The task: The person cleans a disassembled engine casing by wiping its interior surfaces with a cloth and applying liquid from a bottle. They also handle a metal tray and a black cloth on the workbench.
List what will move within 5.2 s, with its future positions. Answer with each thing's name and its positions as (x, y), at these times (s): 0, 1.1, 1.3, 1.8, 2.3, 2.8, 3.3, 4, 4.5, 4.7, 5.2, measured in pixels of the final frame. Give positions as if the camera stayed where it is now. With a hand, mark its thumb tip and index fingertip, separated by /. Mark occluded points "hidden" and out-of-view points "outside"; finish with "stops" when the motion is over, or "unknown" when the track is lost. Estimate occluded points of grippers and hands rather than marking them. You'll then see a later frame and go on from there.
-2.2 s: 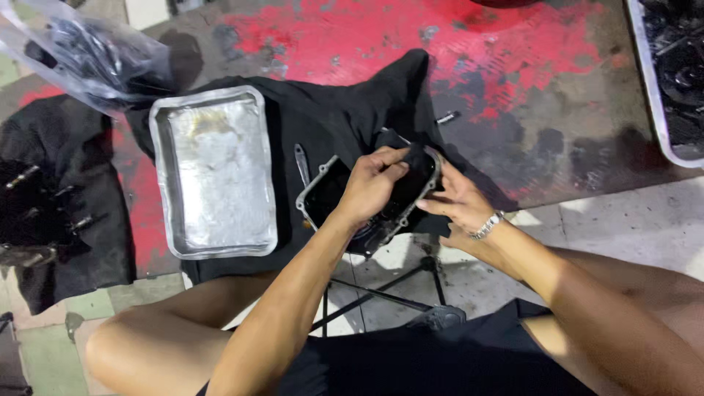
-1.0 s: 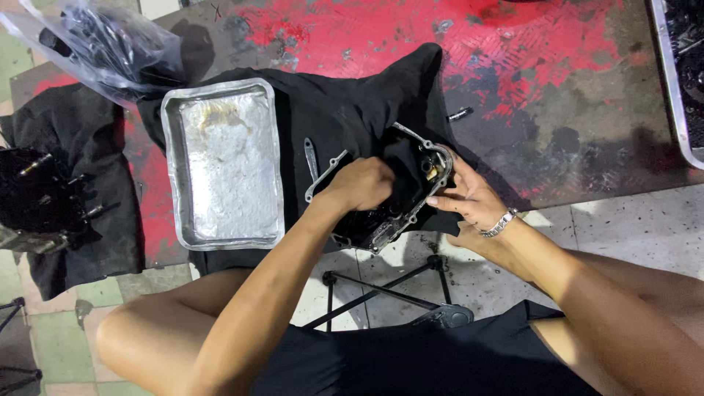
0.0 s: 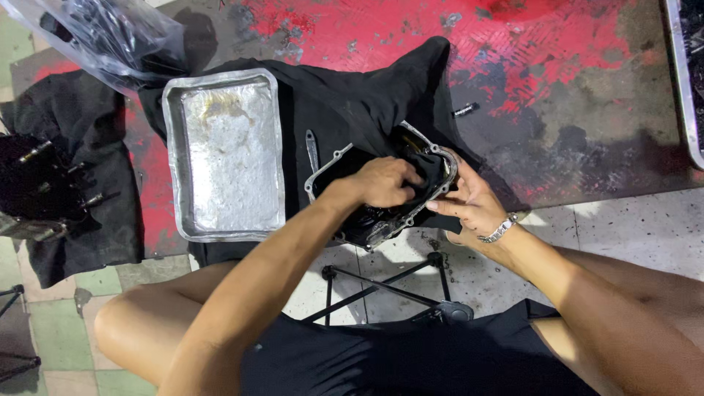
left hand: (409, 197)/(419, 187) (394, 204)/(423, 186) (395, 206)/(421, 189) (401, 209)/(420, 191) (390, 177)/(393, 157) (393, 191)/(402, 181) (381, 198)/(385, 186) (374, 206)/(392, 194) (384, 209)/(405, 201) (382, 204)/(406, 201) (375, 204)/(396, 199)

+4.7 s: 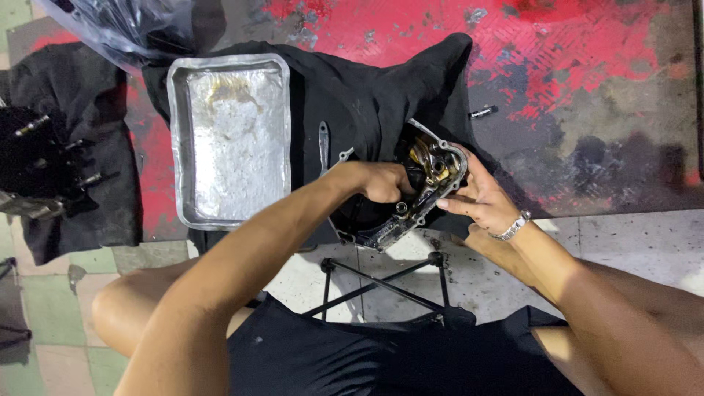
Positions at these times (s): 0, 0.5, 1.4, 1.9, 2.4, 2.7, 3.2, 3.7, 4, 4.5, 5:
black wiping cloth: (365, 107) (363, 105) (361, 105) (364, 100) (367, 109) (362, 106) (360, 91) (358, 78) (338, 76) stops
oily engine casing cover: (394, 188) (392, 186) (389, 185) (390, 183) (389, 189) (385, 186) (381, 180) (378, 189) (387, 177) (390, 175) (391, 160)
left hand: (390, 197)/(414, 195) (383, 196)/(404, 192) (400, 206)/(403, 201) (403, 198)/(425, 194) (405, 197)/(422, 195) (404, 202)/(423, 194) (353, 62)/(359, 62) (338, 21)/(335, 22) (314, 103)/(308, 94) (328, 199)/(325, 174) (345, 217)/(335, 193)
right hand: (442, 207)/(450, 147) (440, 208)/(448, 149) (439, 207)/(447, 147) (439, 206)/(449, 148) (442, 206)/(446, 149) (441, 207)/(446, 148) (437, 199)/(440, 142) (437, 213)/(434, 155) (480, 173)/(491, 139) (490, 136)/(490, 126) (458, 96)/(454, 94)

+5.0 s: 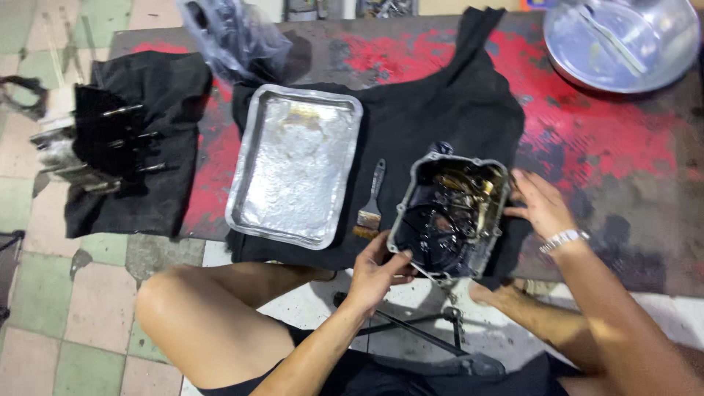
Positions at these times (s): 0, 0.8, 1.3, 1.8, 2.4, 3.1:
black plastic bottle: hidden (255, 43) (251, 37) (201, 55) (530, 199) (550, 201)
translucent plastic bag: (236, 42) (251, 48) (269, 42) (247, 33) stops
left hand: (408, 253)/(396, 232) (243, 51)/(237, 36) (254, 19)/(232, 7) (189, 1)/outside (532, 158)/(511, 142) (532, 200)/(544, 148)
right hand: (520, 175)/(512, 175) (270, 45)/(255, 26) (300, 65)/(297, 63) (254, 136)/(274, 43) (499, 227)/(540, 176) (519, 224)/(568, 189)

